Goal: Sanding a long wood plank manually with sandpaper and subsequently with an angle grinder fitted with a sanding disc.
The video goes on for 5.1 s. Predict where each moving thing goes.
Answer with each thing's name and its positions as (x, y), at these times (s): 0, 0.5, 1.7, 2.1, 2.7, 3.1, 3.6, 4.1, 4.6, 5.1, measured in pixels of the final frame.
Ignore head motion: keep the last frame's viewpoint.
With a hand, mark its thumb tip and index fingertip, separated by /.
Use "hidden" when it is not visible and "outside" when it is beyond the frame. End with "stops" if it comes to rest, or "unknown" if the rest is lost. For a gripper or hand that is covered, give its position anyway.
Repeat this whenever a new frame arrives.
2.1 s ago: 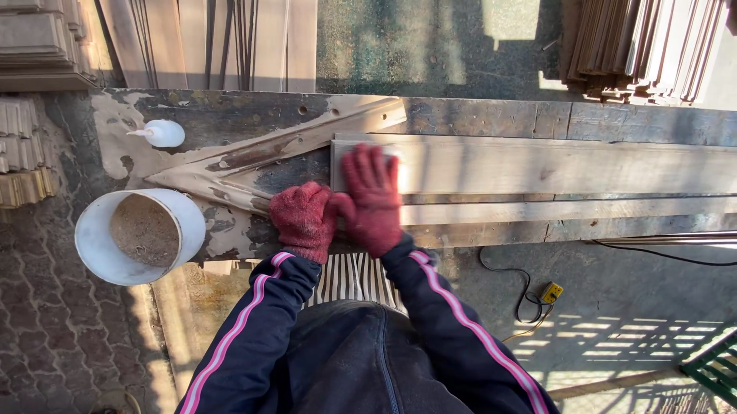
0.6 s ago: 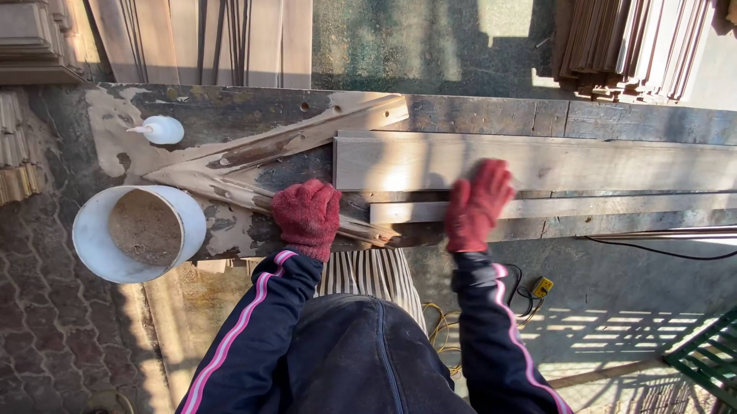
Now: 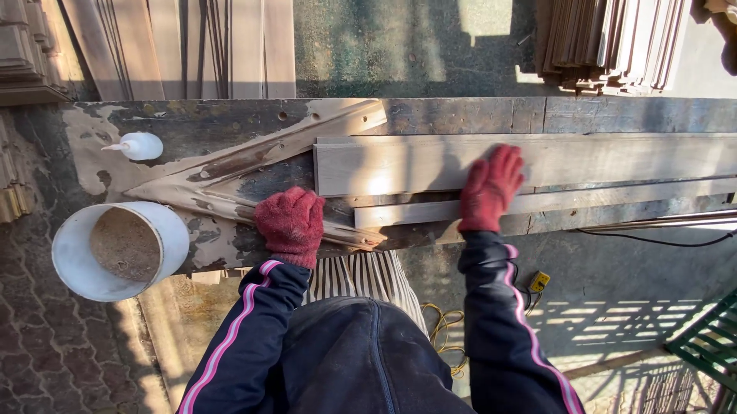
small piece of sandpaper: (502, 161) (457, 145) (518, 148) (415, 165) (371, 185) (471, 164) (558, 156) (349, 173) (313, 171) (329, 200)
left hand: (322, 194)/(314, 208) (316, 196)/(312, 202) (332, 202)/(329, 200) (333, 203)/(329, 200) (331, 205)/(325, 203) (325, 202)/(320, 202) (323, 202)/(319, 200) (320, 210)/(312, 219) (311, 207)/(306, 216) (312, 207)/(305, 218)
right hand: (475, 160)/(501, 144) (429, 162)/(441, 131) (488, 169)/(506, 139) (385, 211)/(403, 161) (344, 243)/(347, 196) (438, 179)/(466, 151) (544, 160)/(560, 145) (350, 219)/(335, 183) (318, 228)/(301, 185) (327, 252)/(311, 215)

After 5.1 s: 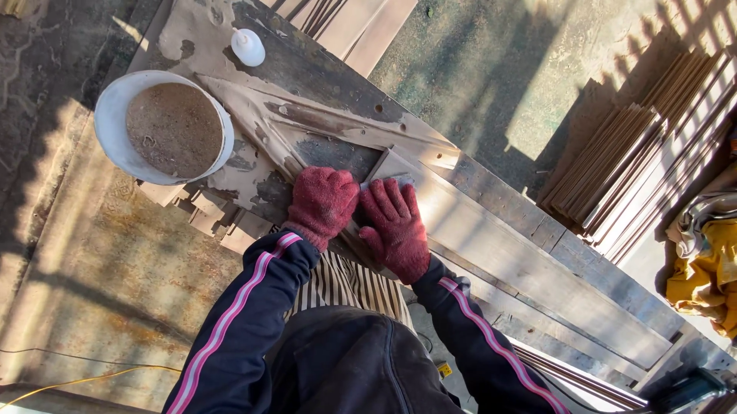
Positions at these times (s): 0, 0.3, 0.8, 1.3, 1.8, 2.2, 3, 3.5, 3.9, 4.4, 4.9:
small piece of sandpaper: (388, 190) (390, 190) (425, 208) (437, 227) (475, 251) (480, 252) (487, 260) (510, 245) (551, 259) (496, 234) (504, 234)
left hand: (360, 188)/(348, 193) (360, 187)/(349, 194) (370, 191)/(361, 194) (372, 191)/(360, 197) (372, 188)/(363, 194) (373, 187)/(368, 189) (375, 188)/(369, 192) (372, 191)/(370, 190) (371, 188)/(365, 191) (370, 192)/(368, 191) (356, 196)/(349, 186)
right hand: (359, 233)/(361, 193) (356, 225)/(363, 189) (387, 236)/(405, 204) (398, 243)/(421, 217) (437, 255)/(463, 237) (433, 256)/(464, 239) (444, 257)/(477, 245) (469, 233)/(513, 227) (525, 256)/(548, 242) (459, 253)/(477, 224) (461, 248)/(486, 219)

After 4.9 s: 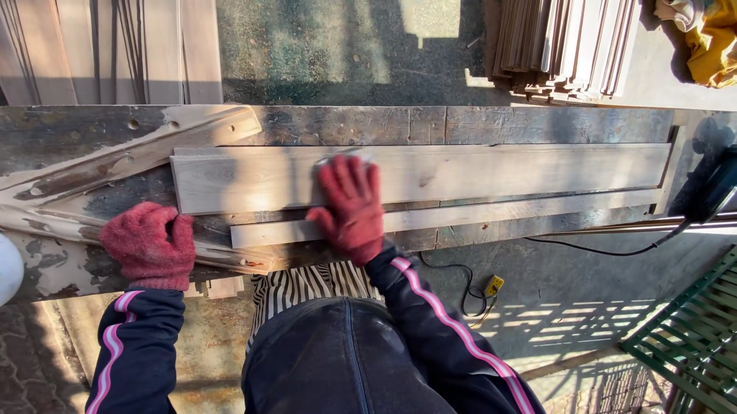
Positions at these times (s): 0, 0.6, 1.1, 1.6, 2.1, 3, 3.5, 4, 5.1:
small piece of sandpaper: (344, 168) (422, 179) (441, 199) (302, 184) (231, 197) (319, 171) (272, 163) (276, 170) (408, 192)
left hand: (190, 220)/(176, 216) (178, 225)/(165, 201) (195, 221)/(167, 193) (183, 223)/(151, 197) (178, 223)/(152, 200) (171, 221)/(148, 202) (166, 222)/(145, 209) (172, 223)/(147, 210) (172, 217)/(149, 209)
right hand: (301, 211)/(319, 164) (380, 199)/(414, 165) (415, 209)/(440, 188) (271, 211)/(285, 172) (214, 243)/(205, 203) (290, 201)/(304, 166) (246, 210)/(253, 167) (227, 218)/(250, 164) (367, 208)/(394, 182)

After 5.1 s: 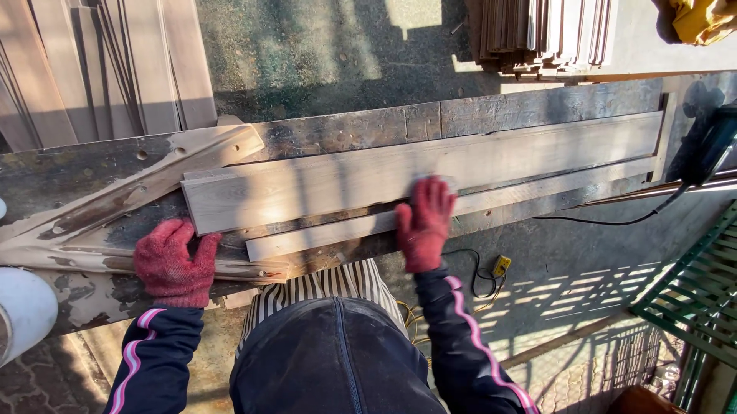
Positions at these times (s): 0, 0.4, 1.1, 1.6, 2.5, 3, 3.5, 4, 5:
long wide wood plank: (435, 167) (435, 167) (435, 167) (435, 167) (435, 167) (431, 177) (498, 218) (490, 216) (484, 220)
small piece of sandpaper: (432, 187) (467, 186) (334, 201) (295, 209) (457, 185) (341, 232) (291, 292) (202, 347) (164, 387)
left hand: (219, 233)/(197, 228) (218, 232)/(197, 228) (215, 230)/(193, 223) (215, 232)/(191, 224) (219, 228)/(203, 223) (122, 225)/(144, 208) (121, 273)/(190, 221) (85, 290)/(187, 222) (60, 302)/(166, 239)
right hand: (395, 206)/(417, 179) (427, 200)/(449, 178) (306, 244)/(315, 206) (279, 255)/(271, 222) (425, 190)/(445, 173) (305, 266)/(320, 227) (226, 364)/(252, 280) outside/(83, 348) outside/(100, 389)

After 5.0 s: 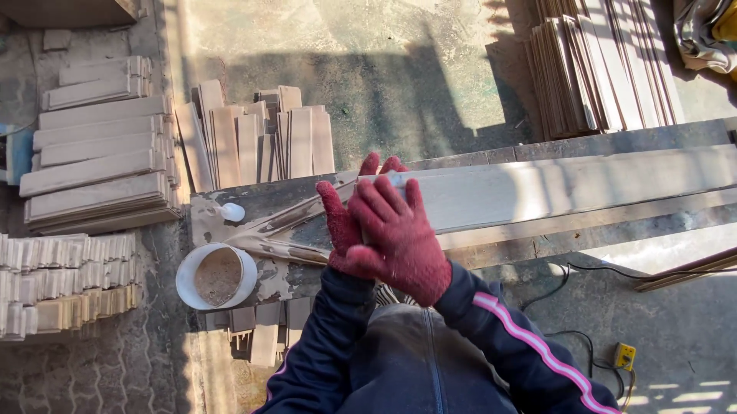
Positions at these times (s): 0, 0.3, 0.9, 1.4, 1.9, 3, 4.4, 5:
long wide wood plank: (558, 186) (561, 193) (559, 194) (557, 192) (550, 197) (601, 199) (583, 202) (581, 200)
small piece of sandpaper: (386, 187) (390, 186) (401, 223) (485, 189) (542, 190) (578, 180) (542, 208) (515, 207)
left hand: (318, 187)/(370, 155) (320, 189)/(371, 159) (323, 187)/(374, 161) (319, 192)/(369, 164) (324, 191)/(368, 166) (357, 234)/(403, 177) (340, 226)/(377, 176) (350, 219)/(375, 167)
right hand: (339, 258)/(349, 202) (336, 244)/(351, 195) (350, 300)/(363, 234) (448, 207)/(471, 175) (524, 194)/(535, 177) (561, 192)/(562, 164) (505, 259)/(526, 203) (481, 275)/(487, 212)

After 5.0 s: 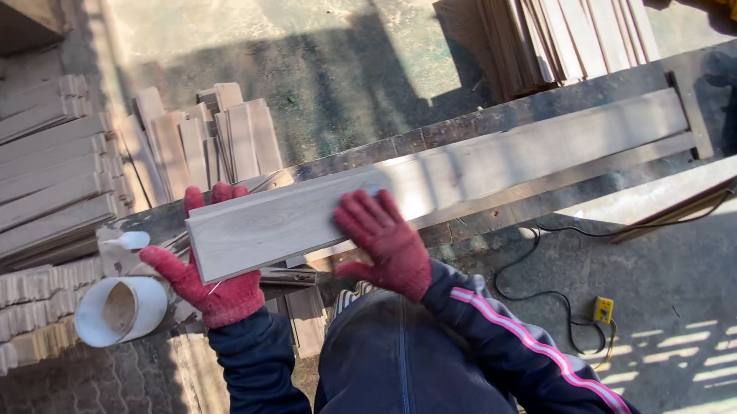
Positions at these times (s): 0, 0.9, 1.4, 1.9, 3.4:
small piece of sandpaper: (364, 201) (534, 155) (491, 161) (483, 163) (564, 134)
left hand: (148, 257)/(190, 192) (331, 176)/(319, 203) (337, 188)/(322, 209) (341, 181)/(325, 200) (337, 178)/(305, 202)
right hand: (334, 281)/(334, 212) (500, 191)/(514, 154) (477, 228)/(465, 182) (473, 234)/(447, 190) (540, 155)/(551, 121)

